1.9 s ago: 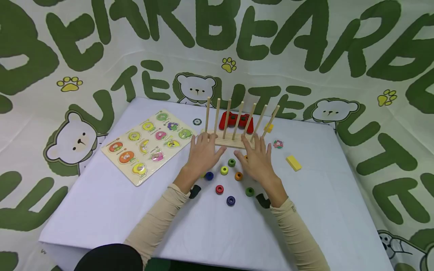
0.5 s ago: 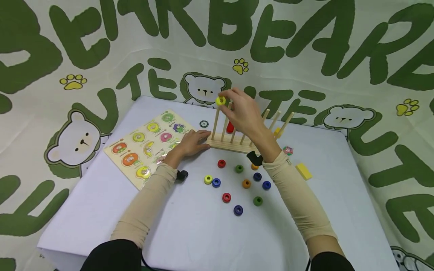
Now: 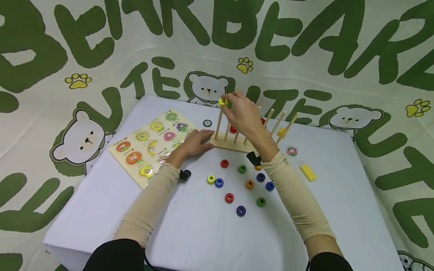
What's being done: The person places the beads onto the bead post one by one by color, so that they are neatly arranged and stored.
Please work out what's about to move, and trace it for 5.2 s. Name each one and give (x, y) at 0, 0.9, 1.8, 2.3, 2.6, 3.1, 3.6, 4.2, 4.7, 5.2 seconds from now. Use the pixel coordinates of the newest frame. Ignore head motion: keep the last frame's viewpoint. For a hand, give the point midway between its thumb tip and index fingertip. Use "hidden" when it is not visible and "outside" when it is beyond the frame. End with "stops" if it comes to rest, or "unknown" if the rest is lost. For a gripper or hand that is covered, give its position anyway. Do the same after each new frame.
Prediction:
yellow bead: (222, 102) (216, 138) stops
yellow bead: (211, 179) (211, 179) (222, 101) (223, 102) (216, 134) stops
red bead: (224, 163) (224, 163) (224, 163) (224, 163) (224, 163) (224, 163) (228, 155) (236, 103) (234, 104) (225, 139)
right hand: (217, 102) (205, 182) (218, 100) (217, 102) (219, 102) (220, 163) (222, 158) (231, 104) (229, 104) (229, 119)

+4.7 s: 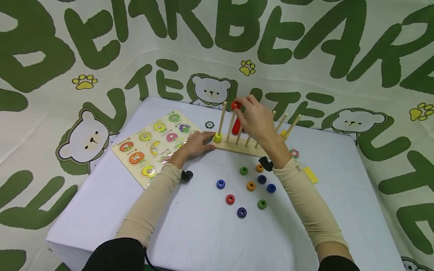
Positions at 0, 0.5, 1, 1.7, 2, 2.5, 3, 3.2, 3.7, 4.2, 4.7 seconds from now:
red bead: (236, 105) (227, 141) stops
red bead: (231, 199) (231, 199) (230, 198) (238, 119) (237, 104) (235, 105) (228, 137) stops
dark purple bead: (242, 213) (242, 213) (242, 213) (242, 213) (242, 213) (242, 213) (242, 213) (242, 213) (242, 211) (245, 163) (250, 107)
right hand: (232, 105) (231, 121) (225, 201) (235, 121) (232, 103) (230, 104) (234, 122) (233, 157) (240, 215) (242, 167) (248, 108)

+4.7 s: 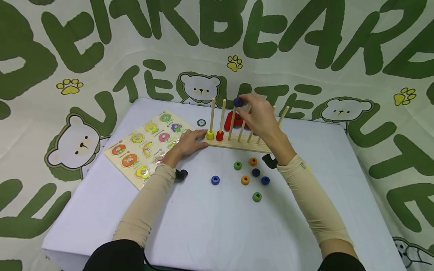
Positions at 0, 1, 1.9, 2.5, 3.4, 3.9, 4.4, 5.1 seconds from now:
dark purple bead: (238, 102) (230, 139) stops
dark purple bead: (256, 172) (256, 172) (255, 164) (238, 103) (231, 135) stops
green bead: (237, 166) (237, 166) (237, 166) (237, 166) (237, 166) (238, 164) (244, 142) (250, 102)
right hand: (235, 103) (237, 116) (251, 167) (233, 103) (234, 106) (233, 167) (238, 145) (245, 102)

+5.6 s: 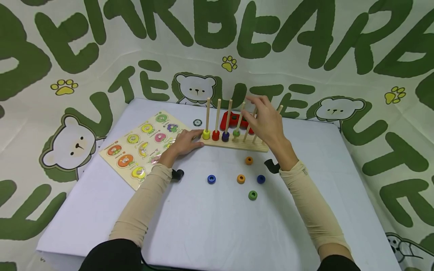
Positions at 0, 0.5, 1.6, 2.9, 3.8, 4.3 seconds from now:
green bead: (253, 196) (253, 196) (253, 105) (236, 136) stops
orange bead: (241, 179) (241, 179) (241, 179) (241, 179) (242, 166) (258, 105)
right hand: (241, 104) (248, 172) (247, 105) (239, 156) (236, 168) (253, 106)

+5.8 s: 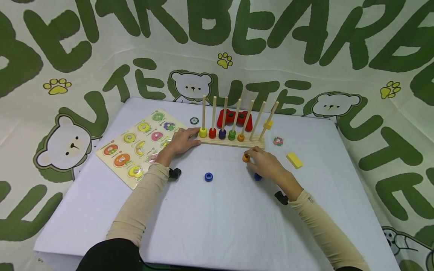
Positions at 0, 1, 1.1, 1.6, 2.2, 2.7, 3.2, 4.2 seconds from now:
orange bead: (246, 158) (253, 103) (253, 101) (252, 101) (241, 134) stops
blue bead: (258, 177) (258, 177) (258, 177) (258, 177) (258, 177) (256, 175) (267, 108) (258, 115)
right hand: (243, 160) (249, 105) (248, 101) (248, 101) (253, 152) (252, 177) (264, 110) (260, 101)

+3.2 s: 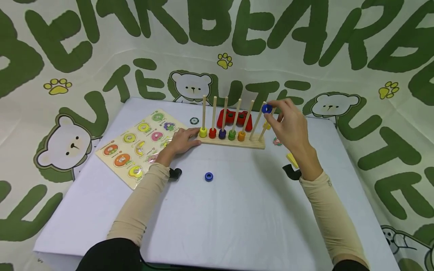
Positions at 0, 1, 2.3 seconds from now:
blue bead: (267, 108) (258, 115) (258, 115)
blue bead: (208, 177) (208, 177) (219, 169)
right hand: (264, 110) (260, 101) (215, 171)

